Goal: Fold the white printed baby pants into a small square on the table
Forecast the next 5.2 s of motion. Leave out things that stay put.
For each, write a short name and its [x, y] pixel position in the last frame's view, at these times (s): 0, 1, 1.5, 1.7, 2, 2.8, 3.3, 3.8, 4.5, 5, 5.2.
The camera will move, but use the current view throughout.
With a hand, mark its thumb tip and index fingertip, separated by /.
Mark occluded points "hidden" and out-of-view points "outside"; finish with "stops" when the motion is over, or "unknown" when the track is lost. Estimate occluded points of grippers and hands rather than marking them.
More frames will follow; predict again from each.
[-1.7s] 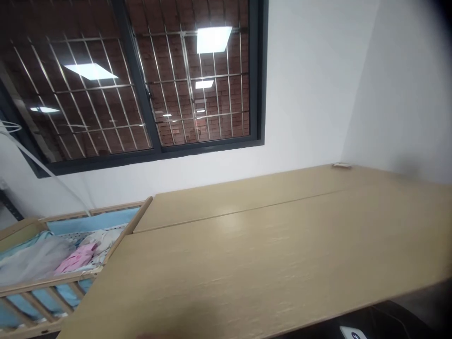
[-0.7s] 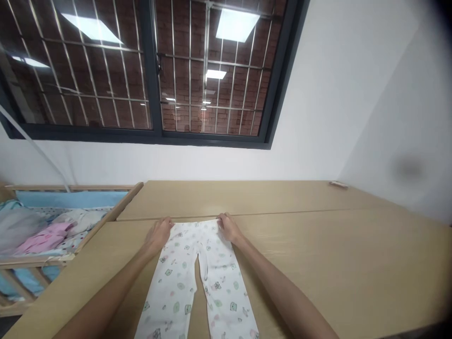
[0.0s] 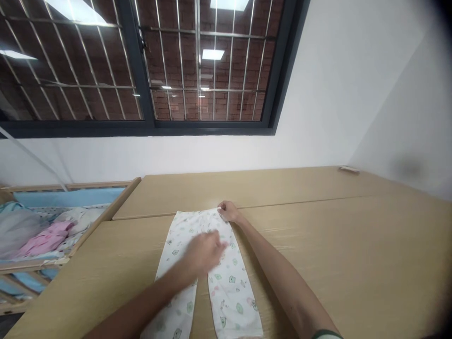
white printed baby pants: hidden [178, 275] [164, 282] [164, 277] [164, 277] [164, 277] [174, 293] [178, 283] [191, 250] stops
left hand: [220, 241]/[214, 245] [193, 317]/outside [140, 338]/outside outside/[153, 325] unknown

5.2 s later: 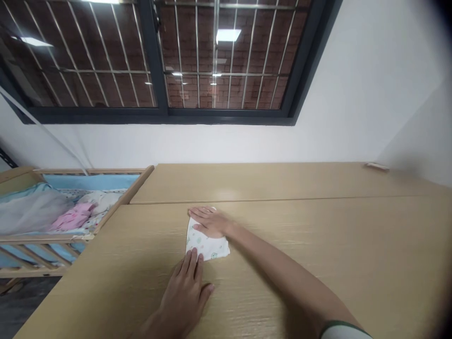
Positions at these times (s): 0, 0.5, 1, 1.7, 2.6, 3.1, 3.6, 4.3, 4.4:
white printed baby pants: [207, 237] [207, 236] [206, 229] [207, 219] [207, 219] [209, 217] [206, 225] stops
left hand: [211, 284]/[206, 255] [192, 260]/[197, 256] [193, 247]/[194, 239] [193, 214]/[192, 210] [204, 233]/[197, 214] [201, 225]/[204, 213] [201, 232]/[194, 217] [221, 267]/[219, 255] [221, 266]/[221, 256]
right hand: [194, 225]/[187, 212] [204, 217]/[201, 208] [222, 239]/[213, 237] [218, 212]/[221, 211] [217, 227]/[216, 209] [220, 224]/[213, 211] [211, 206]/[212, 196] [194, 248]/[182, 234] [195, 251]/[182, 237]

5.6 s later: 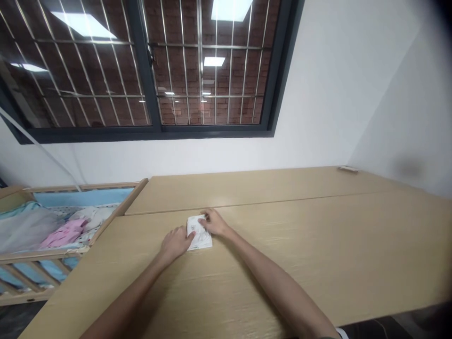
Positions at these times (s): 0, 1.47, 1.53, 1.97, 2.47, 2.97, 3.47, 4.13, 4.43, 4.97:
white printed baby pants: [199, 233] hidden hidden hidden [154, 310] [204, 266] [206, 258] [206, 253] [206, 253] [182, 257]

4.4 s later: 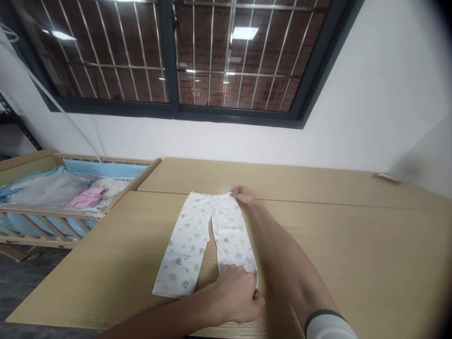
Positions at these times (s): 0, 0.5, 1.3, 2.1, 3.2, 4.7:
white printed baby pants: [210, 241] [187, 242] [184, 242] [184, 242] [197, 262] [200, 225]
left hand: [257, 294]/[249, 296] [168, 278]/[161, 305] [168, 301]/[172, 279] [182, 316]/[186, 284] [172, 311]/[189, 304] [200, 271]/[197, 249]
right hand: [230, 194]/[232, 191] [199, 186]/[202, 180] [152, 249]/[148, 230] [188, 200]/[185, 191] [213, 320]/[198, 314] [186, 236]/[179, 222]

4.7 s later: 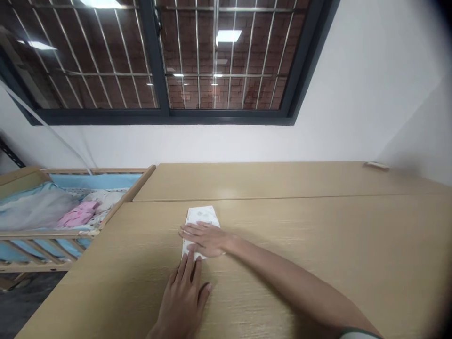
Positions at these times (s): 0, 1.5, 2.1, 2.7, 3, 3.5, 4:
white printed baby pants: [202, 233] [201, 217] [202, 215] [202, 215] [202, 214] [207, 218] [208, 227]
left hand: [206, 282]/[201, 259] [193, 215]/[190, 216] [204, 216]/[199, 201] [199, 226]/[194, 208] [201, 225]/[198, 210] [200, 227]/[193, 216] [203, 237]/[199, 229]
right hand: [188, 246]/[180, 231] [214, 214]/[215, 213] [206, 219]/[204, 200] [209, 223]/[210, 205] [212, 225]/[206, 209] [211, 202]/[211, 191] [205, 211]/[204, 206]

